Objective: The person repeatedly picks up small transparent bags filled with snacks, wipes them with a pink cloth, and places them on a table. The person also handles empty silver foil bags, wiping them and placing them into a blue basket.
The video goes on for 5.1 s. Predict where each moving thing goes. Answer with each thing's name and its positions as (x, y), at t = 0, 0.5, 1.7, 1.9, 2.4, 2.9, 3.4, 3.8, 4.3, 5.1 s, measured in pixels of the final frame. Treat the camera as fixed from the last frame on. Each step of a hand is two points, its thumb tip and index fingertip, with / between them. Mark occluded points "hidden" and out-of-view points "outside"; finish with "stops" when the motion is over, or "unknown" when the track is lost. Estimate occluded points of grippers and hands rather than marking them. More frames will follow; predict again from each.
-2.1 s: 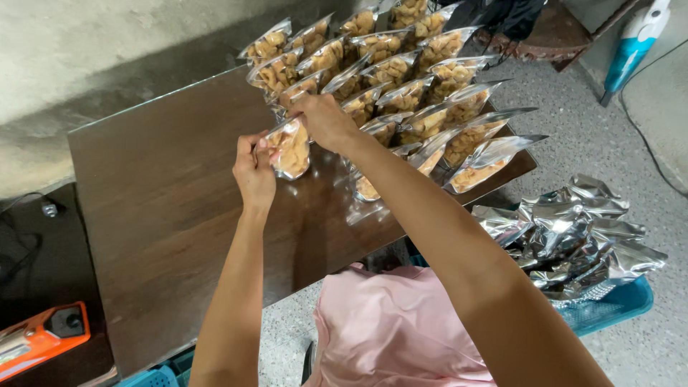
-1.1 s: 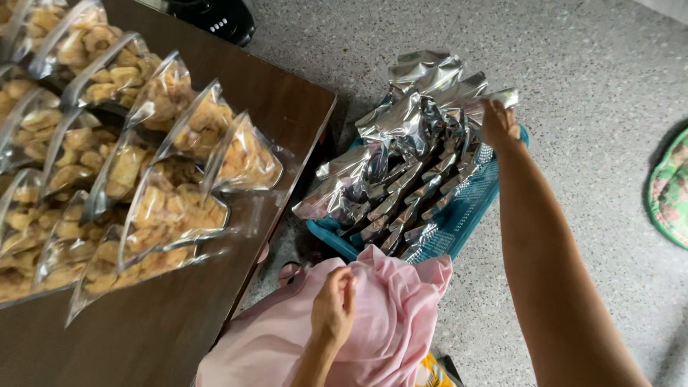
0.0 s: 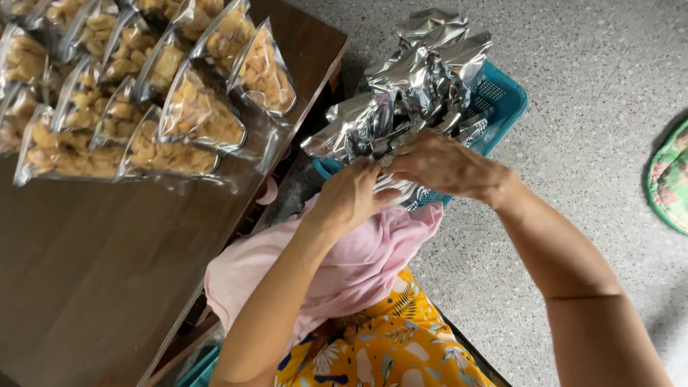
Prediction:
pink cloth: (333, 263) (332, 279) (351, 245) (338, 241) (335, 267) (326, 250) (352, 256) (320, 248) (345, 264) (267, 260)
clear-front foil snack pouch: (396, 183) (285, 249) (268, 263) (262, 265) (267, 260) (249, 288) (285, 272) (247, 282) (283, 269) (283, 291)
left hand: (395, 191)/(378, 170) (256, 267)/(259, 267) (261, 272)/(264, 272) (261, 271)/(266, 274) (240, 274)/(244, 269) (271, 301)/(272, 290) (255, 295)/(256, 288) (276, 303)/(271, 280) (274, 291)/(280, 291) (285, 322)/(286, 304)
right hand: (393, 174)/(388, 171) (395, 200)/(401, 204) (440, 203)/(424, 185) (344, 269)/(346, 256) (363, 259)/(360, 239) (284, 326)/(290, 293) (413, 193)/(405, 179) (286, 318)/(292, 297) (387, 180)/(374, 181) (303, 226)/(318, 222)

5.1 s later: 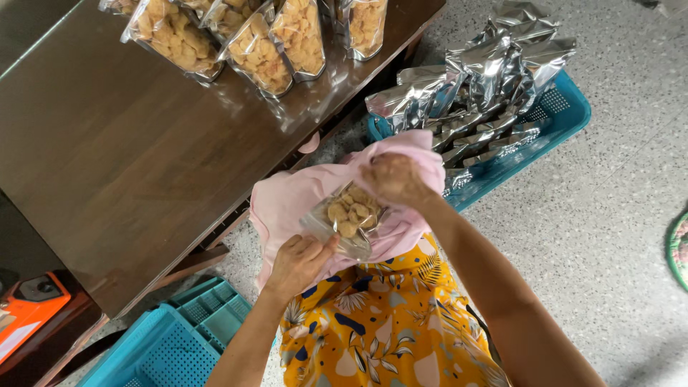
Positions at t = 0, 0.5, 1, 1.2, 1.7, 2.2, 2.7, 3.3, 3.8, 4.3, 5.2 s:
pink cloth: (312, 199) (352, 238) (399, 221) (395, 236) (393, 236) (390, 238) (413, 224) (427, 216) (384, 233) (388, 241) (389, 238)
clear-front foil snack pouch: (348, 215) (360, 189) (353, 215) (356, 214) (359, 212) (362, 212) (364, 209) (368, 205) (363, 210) stops
left hand: (327, 252)/(334, 235) (310, 187)/(299, 171) (375, 165)/(375, 160) (367, 165)/(368, 162) (366, 159)/(364, 155) (369, 162)/(369, 157) (383, 157)/(370, 156) (392, 158)/(374, 150) (385, 164)/(372, 143) (372, 160)/(376, 154) (370, 151)/(369, 150)
right hand: (363, 174)/(376, 176) (402, 177)/(400, 177) (409, 199)/(408, 194) (404, 196)/(413, 201) (399, 186)/(406, 190) (382, 165)/(393, 172) (505, 204)/(490, 202) (516, 214)/(512, 192) (396, 185)/(399, 171) (384, 170)/(387, 160) (413, 200)/(416, 194)

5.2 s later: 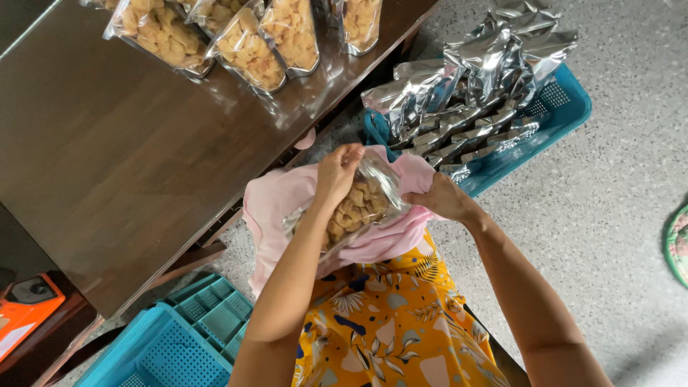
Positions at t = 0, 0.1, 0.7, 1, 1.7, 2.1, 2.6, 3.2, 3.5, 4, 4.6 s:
pink cloth: (382, 236) (382, 238) (382, 237) (382, 238) (330, 225) (330, 225) (330, 225) (330, 225) (330, 225) (330, 225) (355, 241)
clear-front foil snack pouch: (355, 207) (353, 213) (353, 213) (353, 214) (241, 169) (148, 82) (169, 45) stops
clear-front foil snack pouch: (394, 104) (394, 104) (394, 104) (394, 104) (394, 104) (394, 104) (394, 104) (395, 104) (393, 116) (378, 147) (337, 192)
left hand: (361, 150)/(361, 149) (363, 155)/(363, 153) (357, 156)/(355, 156) (359, 158)/(357, 158) (197, 153)/(197, 146) (104, 81)/(107, 82) (144, 94)/(125, 90) (380, 154)/(374, 137) (377, 152)/(373, 142) (350, 175)/(338, 177) (300, 215)/(299, 209)
right hand: (405, 199)/(408, 193) (401, 195)/(403, 187) (394, 192)/(398, 189) (412, 200)/(432, 203) (250, 117)/(247, 113) (135, 33)/(130, 26) (323, 48)/(322, 35) (405, 96)/(393, 82) (403, 113)/(400, 111) (362, 192)/(363, 184) (441, 176)/(435, 151)

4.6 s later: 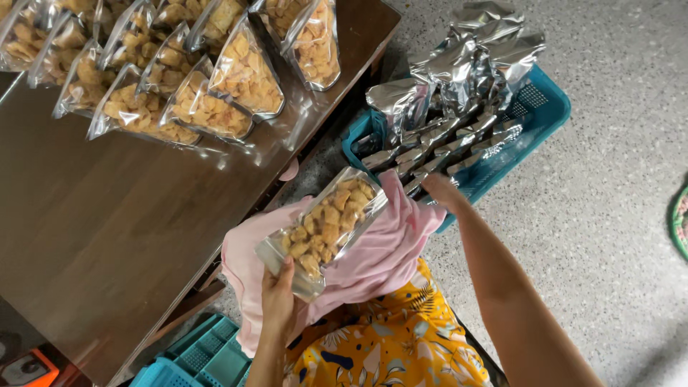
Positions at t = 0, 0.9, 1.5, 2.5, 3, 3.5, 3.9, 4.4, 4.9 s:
pink cloth: (355, 263) (351, 262) (369, 249) (373, 249) (338, 232) (371, 244) (336, 231) (360, 249) (331, 235)
clear-front foil snack pouch: (325, 229) (323, 231) (329, 225) (331, 220) (337, 191) (329, 227) (345, 190) (327, 224) (337, 205)
left hand: (290, 259)/(290, 250) (285, 258)/(284, 247) (290, 249)/(288, 237) (302, 248)/(305, 238) (303, 263)/(305, 260) (295, 256)/(299, 246) (300, 274)/(304, 259) (295, 253)/(296, 245) (309, 294)/(309, 292)
right hand: (428, 193)/(420, 168) (417, 216)/(416, 202) (479, 197)/(464, 206) (495, 234)/(448, 222) (290, 271)/(302, 250) (464, 185)/(443, 168) (299, 273)/(316, 263) (425, 172)/(414, 169) (318, 281)/(333, 265)

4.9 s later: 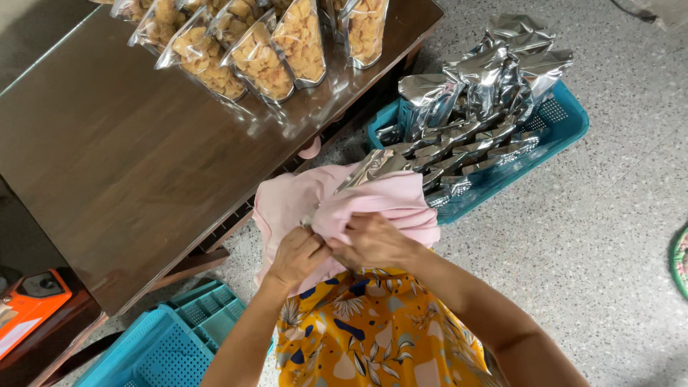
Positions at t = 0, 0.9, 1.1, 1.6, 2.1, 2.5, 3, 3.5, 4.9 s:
pink cloth: (349, 210) (359, 202) (365, 218) (357, 201) (384, 232) (389, 233) (374, 246) (379, 240) (384, 237)
clear-front foil snack pouch: (368, 172) (353, 180) (360, 188) (343, 196) (344, 204) (356, 229) (360, 216) stops
left hand: (329, 250)/(330, 247) (335, 239)/(335, 228) (336, 229)/(337, 227) (327, 234)/(332, 223) (315, 225)/(319, 215) (374, 199)/(393, 190) (372, 167)/(372, 164) (370, 161)/(368, 159) (390, 173)/(373, 154)
right hand: (339, 241)/(353, 230) (361, 241)/(380, 241) (370, 259)/(381, 251) (356, 225)/(372, 221) (409, 162)/(409, 163) (422, 226)/(414, 215) (389, 179)/(390, 176) (409, 203)/(417, 211) (413, 196)/(413, 182)

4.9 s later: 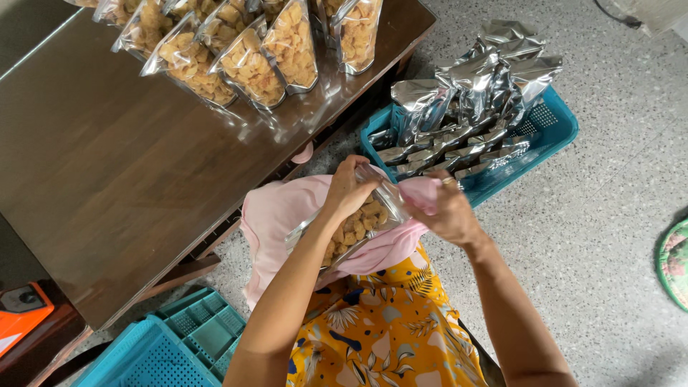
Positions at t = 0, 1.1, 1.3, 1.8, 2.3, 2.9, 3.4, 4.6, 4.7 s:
pink cloth: (376, 245) (375, 246) (376, 245) (375, 249) (380, 239) (338, 234) stops
clear-front foil snack pouch: (353, 224) (354, 222) (353, 223) (356, 220) (346, 232) (290, 229) (179, 133) (208, 88) (208, 88)
left hand: (381, 180)/(364, 161) (366, 169)/(365, 167) (365, 168)/(364, 168) (371, 170)/(370, 170) (373, 191)/(375, 185) (267, 194)/(268, 187) (139, 133)/(144, 130) (382, 185)/(380, 179) (382, 186)/(381, 179)
right hand: (404, 204)/(405, 189) (380, 185)/(379, 181) (397, 209)/(398, 205) (406, 213)/(405, 207) (428, 199)/(445, 202) (305, 188)/(300, 181) (175, 89)/(175, 90) (428, 107)/(428, 103) (427, 109)/(427, 107)

